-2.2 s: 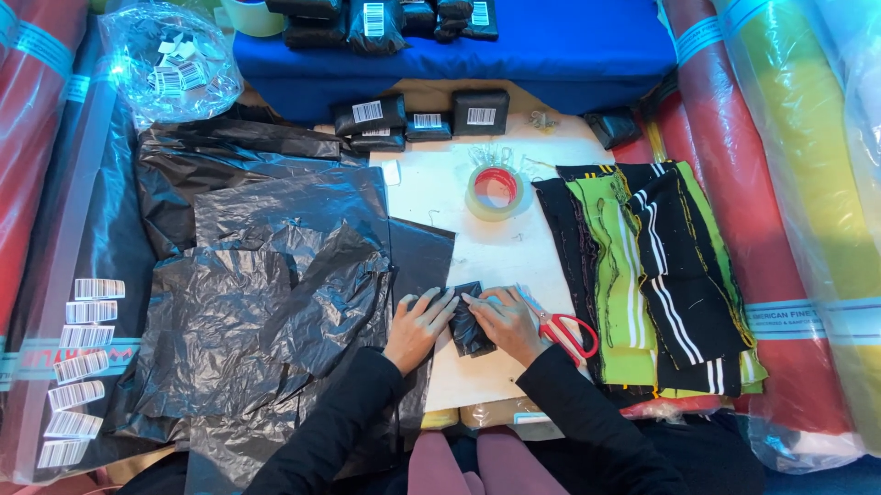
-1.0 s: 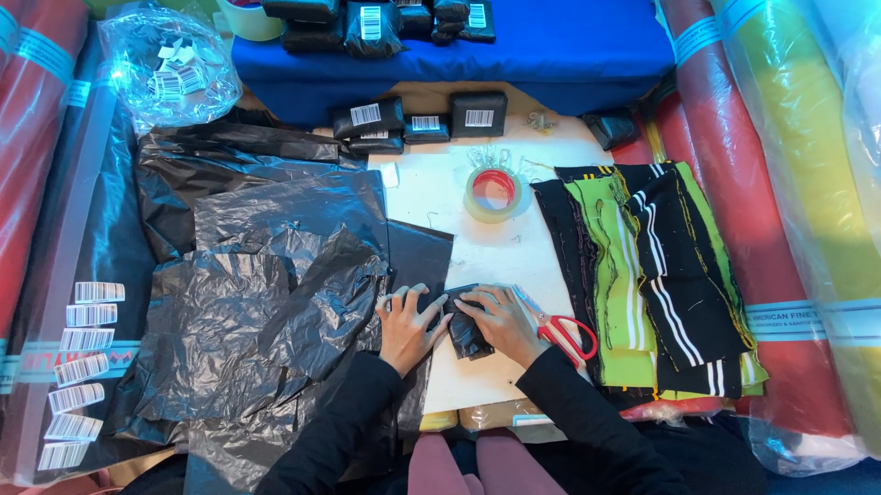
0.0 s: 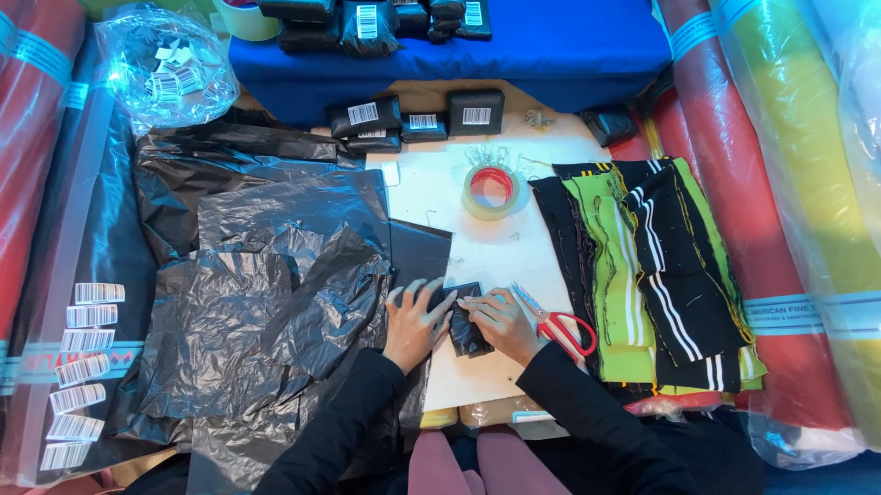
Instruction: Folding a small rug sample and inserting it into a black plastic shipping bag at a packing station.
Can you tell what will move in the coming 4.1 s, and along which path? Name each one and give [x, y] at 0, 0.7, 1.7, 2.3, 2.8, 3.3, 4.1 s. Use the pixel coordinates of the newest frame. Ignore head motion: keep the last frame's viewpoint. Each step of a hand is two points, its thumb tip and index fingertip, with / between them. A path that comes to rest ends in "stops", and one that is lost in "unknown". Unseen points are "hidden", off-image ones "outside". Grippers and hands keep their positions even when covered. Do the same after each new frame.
small black plastic-wrapped package: [468, 320] [468, 322] [471, 320] [478, 295] stops
left hand: [449, 311]/[452, 298] [455, 320]/[468, 314] [449, 315]/[471, 299] [454, 327]/[461, 311] [449, 329]/[460, 314] [441, 325]/[458, 303] [433, 321]/[455, 302]
right hand: [463, 309]/[470, 317] [493, 296]/[478, 297] [468, 358]/[474, 318] [518, 291]/[504, 264] [474, 323]/[496, 283] [467, 322]/[494, 276] [465, 319]/[493, 272]

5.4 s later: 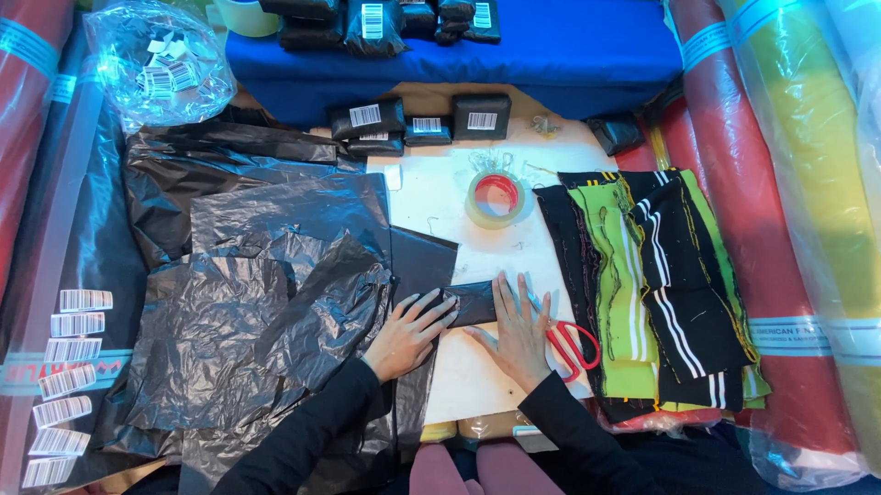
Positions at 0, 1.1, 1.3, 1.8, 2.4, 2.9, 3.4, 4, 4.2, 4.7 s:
right hand: [464, 329]/[493, 280] [463, 328]/[490, 279] [463, 329]/[492, 279] [460, 329]/[493, 278] [460, 329]/[494, 278] [461, 329]/[492, 279] [463, 329]/[492, 278] [452, 336]/[470, 287] [461, 328]/[468, 289] [536, 175]/[541, 173]

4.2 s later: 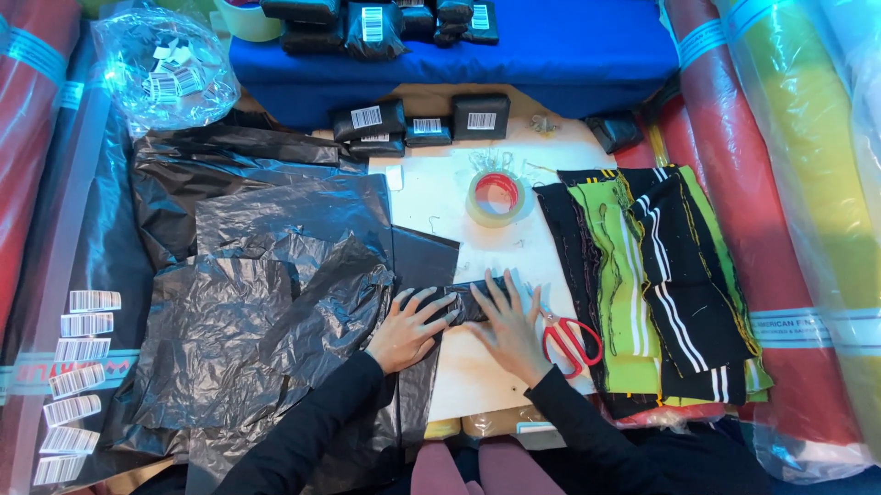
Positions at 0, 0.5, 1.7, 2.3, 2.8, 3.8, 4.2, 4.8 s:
right hand: [463, 324]/[470, 286] [535, 172]/[540, 171] [460, 304]/[451, 278] [461, 301]/[453, 281] [460, 310]/[455, 287] [463, 306]/[465, 294] [462, 305]/[467, 311] [465, 286]/[467, 294]

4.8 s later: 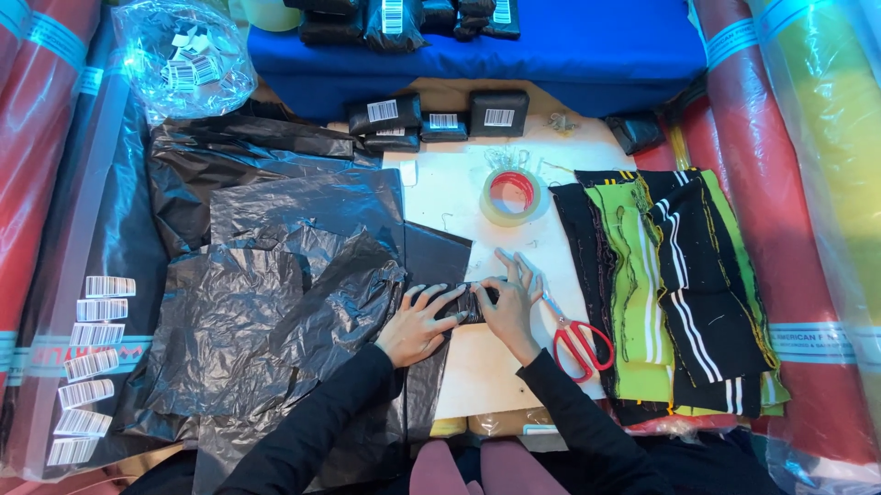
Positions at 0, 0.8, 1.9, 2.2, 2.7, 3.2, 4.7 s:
left hand: [447, 330]/[452, 325] [447, 332]/[451, 325] [450, 331]/[448, 326] [448, 332]/[449, 327] [444, 333]/[454, 324] [444, 333]/[458, 325] [465, 319]/[455, 285]
right hand: [476, 285]/[478, 293] [470, 282]/[471, 293] [471, 305]/[475, 316] [472, 304]/[475, 314] [474, 277]/[477, 288] [476, 296]/[479, 310] [490, 317]/[516, 289]

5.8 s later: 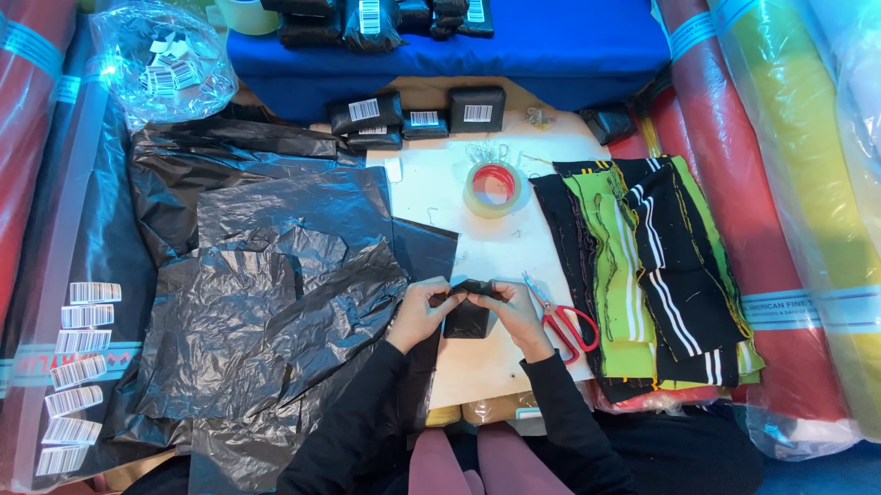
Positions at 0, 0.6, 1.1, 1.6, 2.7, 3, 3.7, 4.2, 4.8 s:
small black plastic-wrapped package: [468, 309] [467, 298] [467, 289] [460, 294] [475, 293] [475, 295] [469, 310] [468, 315] [468, 318]
left hand: [459, 290]/[441, 306] [456, 283]/[436, 300] [457, 318]/[447, 322] [461, 335]/[454, 331] [465, 310]/[465, 293] [454, 297]/[460, 290] [472, 289]/[467, 297] [480, 291]/[471, 302] [472, 280]/[456, 299]
right hand: [465, 296]/[467, 298] [483, 282]/[480, 293] [490, 318]/[472, 309] [457, 280]/[443, 258] [492, 307]/[487, 287] [486, 305]/[487, 299] [476, 311]/[495, 292] [478, 312]/[485, 300] [477, 315]/[479, 304]

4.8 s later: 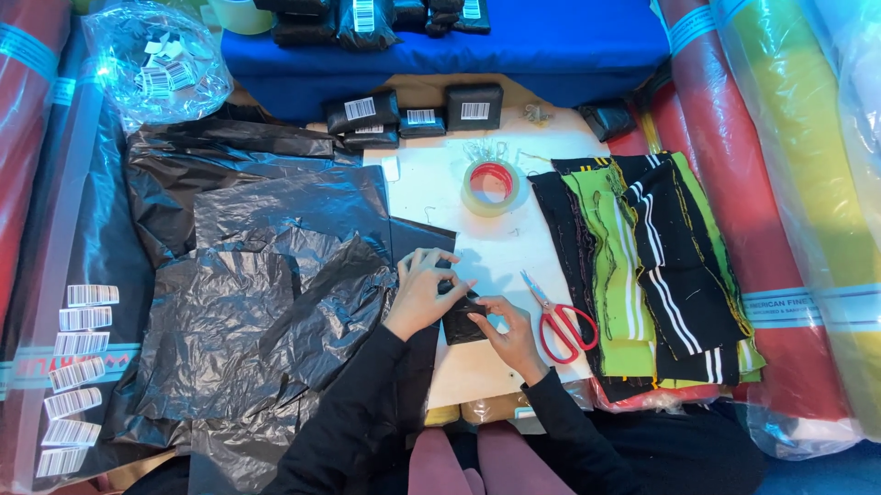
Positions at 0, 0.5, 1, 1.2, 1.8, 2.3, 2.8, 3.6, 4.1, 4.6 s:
left hand: [467, 279]/[453, 298] [444, 266]/[447, 268] [463, 308]/[450, 301] [463, 308]/[451, 294] [443, 290]/[455, 285] [444, 295]/[452, 298] [450, 298]/[455, 299] [461, 286]/[442, 292] [445, 302]/[451, 298] [455, 302]/[462, 300]

